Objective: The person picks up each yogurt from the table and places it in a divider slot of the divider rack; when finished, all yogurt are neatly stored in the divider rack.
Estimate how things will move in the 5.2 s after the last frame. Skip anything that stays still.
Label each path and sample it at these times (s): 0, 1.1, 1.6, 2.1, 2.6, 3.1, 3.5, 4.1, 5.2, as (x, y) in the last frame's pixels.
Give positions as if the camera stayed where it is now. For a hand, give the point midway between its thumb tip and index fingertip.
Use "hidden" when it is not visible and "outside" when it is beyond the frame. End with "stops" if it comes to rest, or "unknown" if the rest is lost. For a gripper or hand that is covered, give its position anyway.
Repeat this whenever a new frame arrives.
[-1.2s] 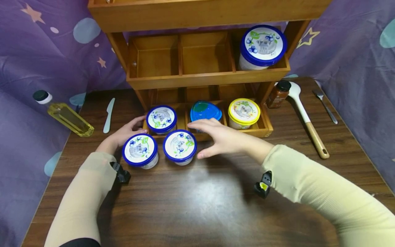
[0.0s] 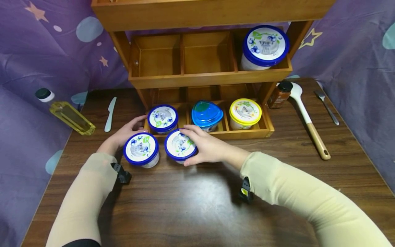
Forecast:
white yogurt cup with blue-rimmed lid: (181, 147) (179, 152) (187, 142) (194, 116) (208, 74) (217, 55) (217, 49) (210, 54) (209, 50)
right hand: (188, 145) (186, 154) (193, 144) (201, 120) (215, 82) (222, 67) (221, 61) (215, 66) (212, 59)

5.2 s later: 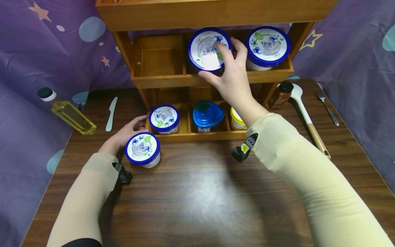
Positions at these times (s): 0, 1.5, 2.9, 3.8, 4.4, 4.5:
right hand: (214, 60) (216, 89) (158, 147) (154, 151) stops

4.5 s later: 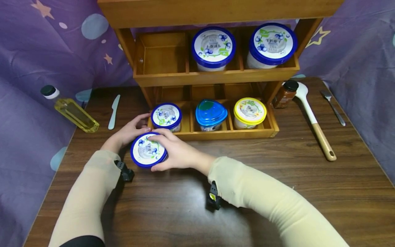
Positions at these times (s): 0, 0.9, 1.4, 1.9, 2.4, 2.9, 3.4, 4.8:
white yogurt cup with blue-rimmed lid: (149, 151) (159, 132) (160, 110) (162, 75) (155, 53) (157, 55) (157, 53) (158, 51)
right hand: (157, 152) (168, 136) (169, 114) (170, 83) (165, 64) (166, 68) (164, 65) (166, 64)

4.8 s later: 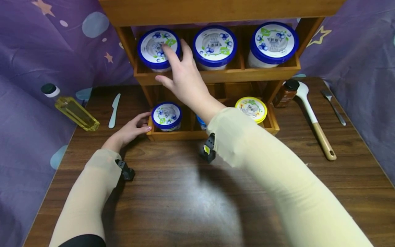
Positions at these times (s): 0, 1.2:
right hand: (167, 62) (190, 93)

